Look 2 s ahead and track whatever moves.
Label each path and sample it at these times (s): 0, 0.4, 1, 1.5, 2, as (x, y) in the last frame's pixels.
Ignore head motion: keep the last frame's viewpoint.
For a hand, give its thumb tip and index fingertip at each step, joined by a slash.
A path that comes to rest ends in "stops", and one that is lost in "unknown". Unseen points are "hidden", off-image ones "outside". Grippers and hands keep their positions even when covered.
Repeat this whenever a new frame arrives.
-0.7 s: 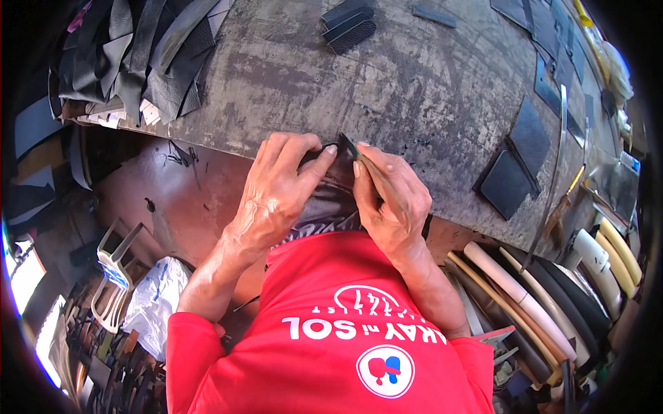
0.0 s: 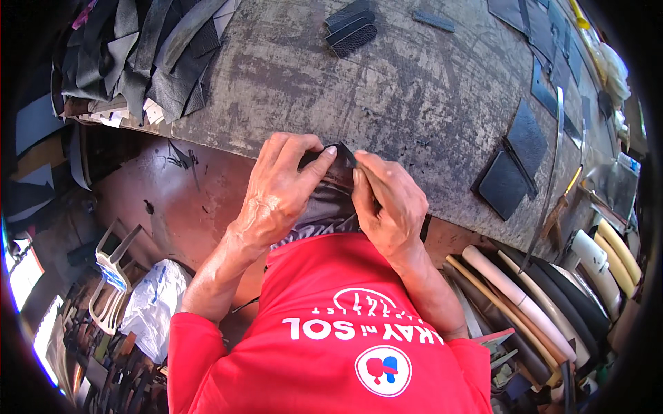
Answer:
small black rounded leather strip: (319, 155) (298, 134) (338, 156) stops
leather knife with green band: (369, 174) (388, 172) (395, 186) (382, 183) (383, 179)
left hand: (311, 180)/(330, 151) (300, 144)/(268, 105) (333, 171)/(343, 149) (336, 174)/(347, 150) (326, 170)/(345, 150)
right hand: (358, 176)/(360, 156) (390, 173)/(391, 166) (387, 188)/(393, 174) (369, 183)/(376, 164) (373, 180)/(380, 164)

